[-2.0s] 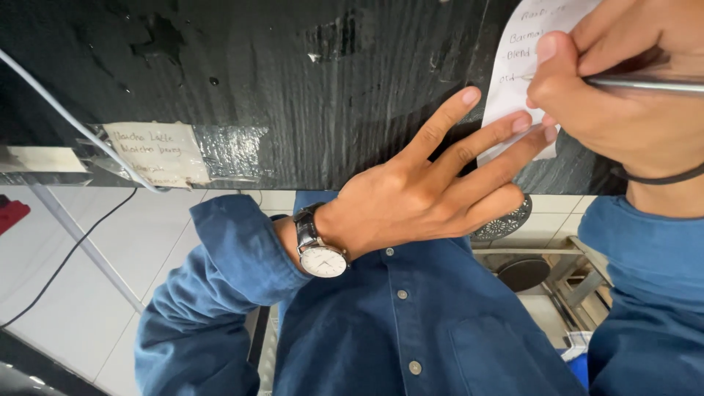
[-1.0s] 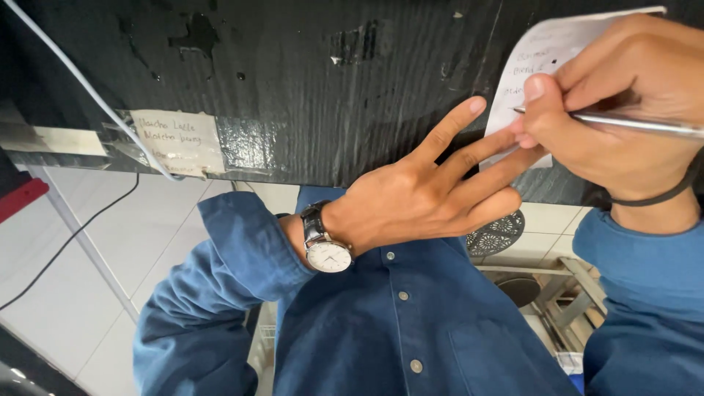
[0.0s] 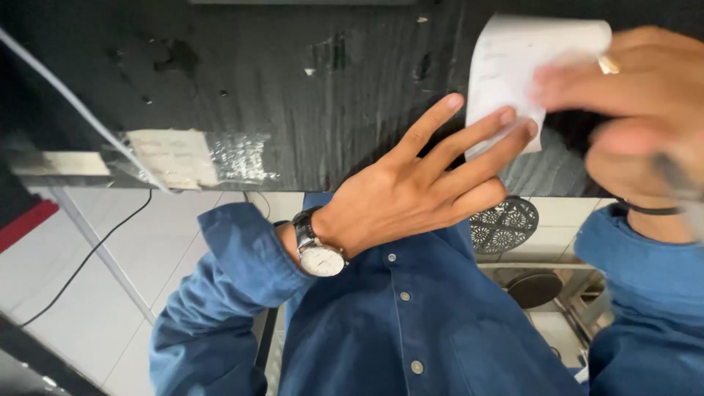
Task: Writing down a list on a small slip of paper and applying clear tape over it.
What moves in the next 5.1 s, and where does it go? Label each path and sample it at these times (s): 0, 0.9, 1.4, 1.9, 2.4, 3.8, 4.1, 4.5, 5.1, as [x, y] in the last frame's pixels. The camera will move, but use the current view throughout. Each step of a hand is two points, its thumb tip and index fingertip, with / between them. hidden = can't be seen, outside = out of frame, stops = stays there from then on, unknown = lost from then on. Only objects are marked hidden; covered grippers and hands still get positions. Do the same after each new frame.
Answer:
small white paper slip: [517, 77] [490, 57] [487, 45] [436, 40] [437, 65] [425, 61] [433, 62] [435, 56] [437, 54]
clear ballpoint pen: [671, 176] [647, 151] [631, 136] [619, 126] [615, 129] [603, 135] [617, 134] [611, 132] [619, 131]
left hand: [483, 166]/[478, 168] [474, 175]/[461, 177] [480, 174]/[462, 178] [470, 169]/[463, 177] [472, 171]/[471, 170] [470, 177]/[473, 173] [476, 173]/[467, 168] [477, 174]/[469, 170] [477, 170]/[474, 159]
right hand: [598, 158]/[552, 99] [594, 169]/[562, 122] [514, 110]/[543, 108] [530, 99]/[561, 142] [543, 105]/[581, 142] [519, 111]/[551, 124] [538, 106]/[562, 148] [532, 110]/[572, 140] [540, 104]/[548, 139]

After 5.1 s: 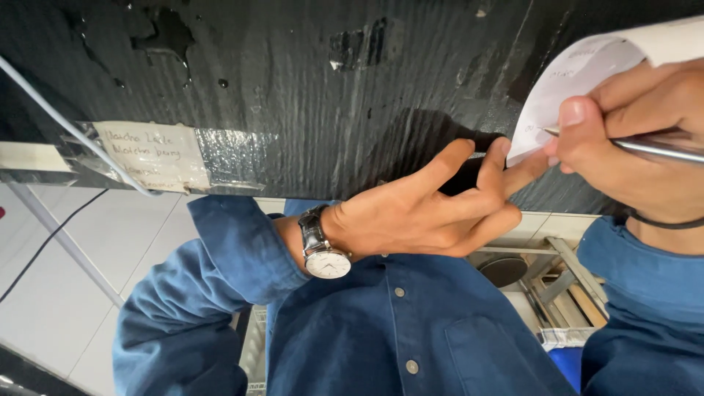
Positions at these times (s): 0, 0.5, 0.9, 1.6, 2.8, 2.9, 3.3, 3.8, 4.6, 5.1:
clear ballpoint pen: [649, 147] [666, 144] [664, 190] [687, 179] outside outside outside outside hidden hidden
left hand: [499, 179]/[496, 167] [503, 179]/[479, 183] [509, 183]/[494, 177] [502, 178]/[478, 190] [609, 343]/[663, 365] [603, 343]/[652, 365] [594, 366]/[638, 383] [670, 334]/outside unknown
right hand: [567, 111]/[572, 149] [600, 100]/[594, 142] [596, 134]/[599, 181] [577, 151]/[613, 179] [669, 315]/[702, 301] [623, 302]/[661, 286] [664, 233]/[635, 185] outside unknown

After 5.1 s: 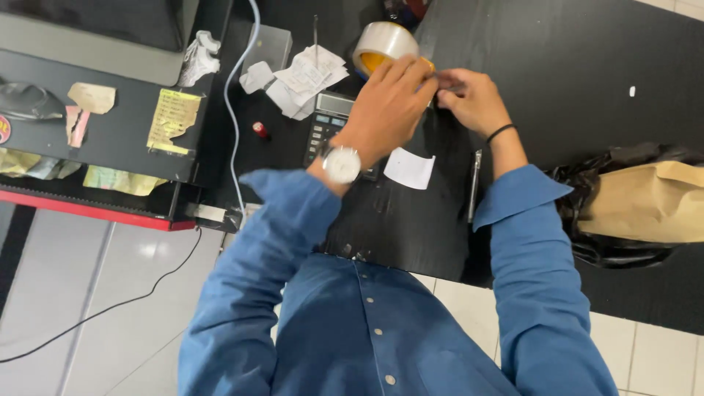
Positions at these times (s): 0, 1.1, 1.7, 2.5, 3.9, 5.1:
orange and blue tape dispenser: [391, 53] [504, 153] [521, 214] [511, 221] [462, 286] [439, 287]
left hand: [423, 98]/[431, 81] [449, 163]/[464, 110] [453, 203]/[456, 204] [455, 245]/[448, 254] [432, 322]/[474, 252] [423, 338]/[469, 280]
right hand: [446, 98]/[439, 78] [491, 172]/[500, 127] [480, 265]/[497, 211] [454, 297]/[498, 267] [485, 280]/[504, 254] [491, 319]/[490, 293]

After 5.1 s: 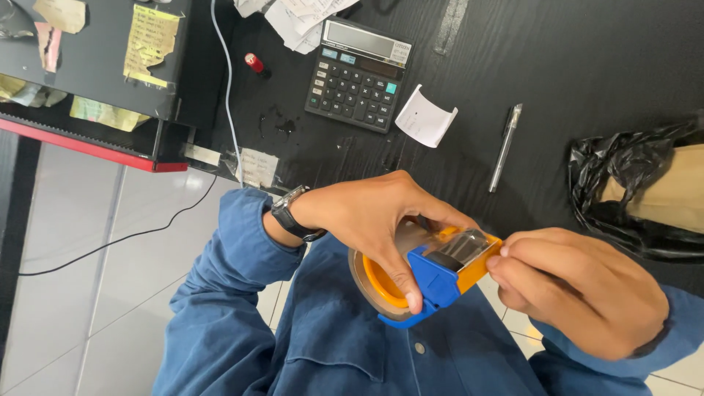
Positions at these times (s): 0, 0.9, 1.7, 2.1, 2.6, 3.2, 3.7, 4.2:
orange and blue tape dispenser: [424, 270] [447, 246] [447, 235] [444, 241] [425, 236] [422, 238] stops
left hand: [407, 305]/[475, 243] [423, 287]/[462, 198] [422, 266]/[456, 198] [421, 250]/[450, 199] [427, 237]/[454, 211] [429, 252]/[452, 209] [439, 243]/[454, 209] [456, 269]/[465, 208]
right hand: [494, 290]/[499, 261] [481, 277]/[501, 248] [494, 242]/[499, 239] [486, 249]/[493, 240] [475, 260]/[481, 247] [482, 258]/[473, 232] [490, 269]/[492, 264] [491, 266]/[490, 260]

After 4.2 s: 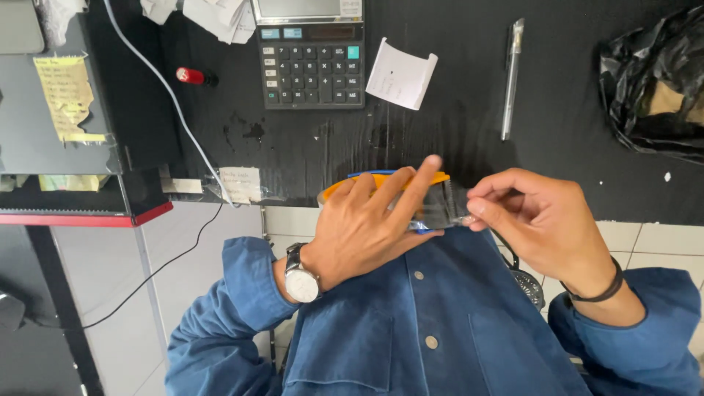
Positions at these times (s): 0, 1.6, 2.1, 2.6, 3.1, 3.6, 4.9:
small white paper slip: [400, 76] [400, 76] [400, 76] [400, 76] [412, 117] [396, 188] [416, 182]
orange and blue tape dispenser: [394, 198] [392, 211] [385, 84] outside outside hidden hidden
piece of clear tape: [458, 209] [449, 220] [507, 202] [547, 188] [549, 193] [519, 198] [422, 134]
left hand: [438, 221]/[431, 157] [430, 260]/[414, 202] unknown
right hand: [475, 209]/[473, 202] [466, 212]/[463, 208] [521, 199]/[522, 184] [571, 186]/[574, 175] [579, 186]/[576, 180] [536, 192]/[539, 183] [433, 144]/[432, 132]

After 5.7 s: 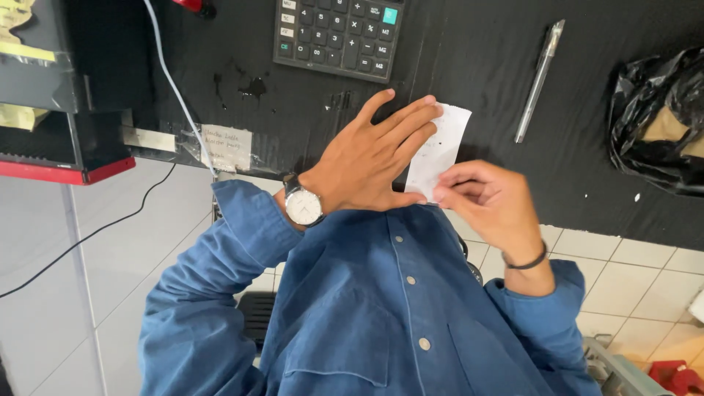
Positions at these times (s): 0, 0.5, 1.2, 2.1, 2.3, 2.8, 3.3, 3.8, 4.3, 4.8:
small white paper slip: [439, 151] [440, 153] [440, 157] [443, 155] [443, 153] [442, 155] [440, 157] [432, 153] [431, 120] [447, 48]
piece of clear tape: [433, 199] [451, 105] [450, 102] [451, 100] [452, 95] [451, 98] [450, 100] [447, 97] [441, 67] hidden
left hand: [427, 197]/[430, 124] [424, 195]/[439, 150] [424, 198]/[439, 152] [424, 199]/[444, 147] [424, 199]/[439, 147] [424, 199]/[444, 149] [424, 203]/[441, 157] [421, 196]/[434, 158] [415, 190]/[430, 155] outside
right hand: [443, 196]/[446, 179] [466, 117]/[467, 105] [468, 109]/[460, 84] [468, 107]/[464, 91] [470, 107]/[462, 89] [469, 111]/[471, 87] [471, 110]/[487, 88] [463, 114]/[451, 102] outside outside

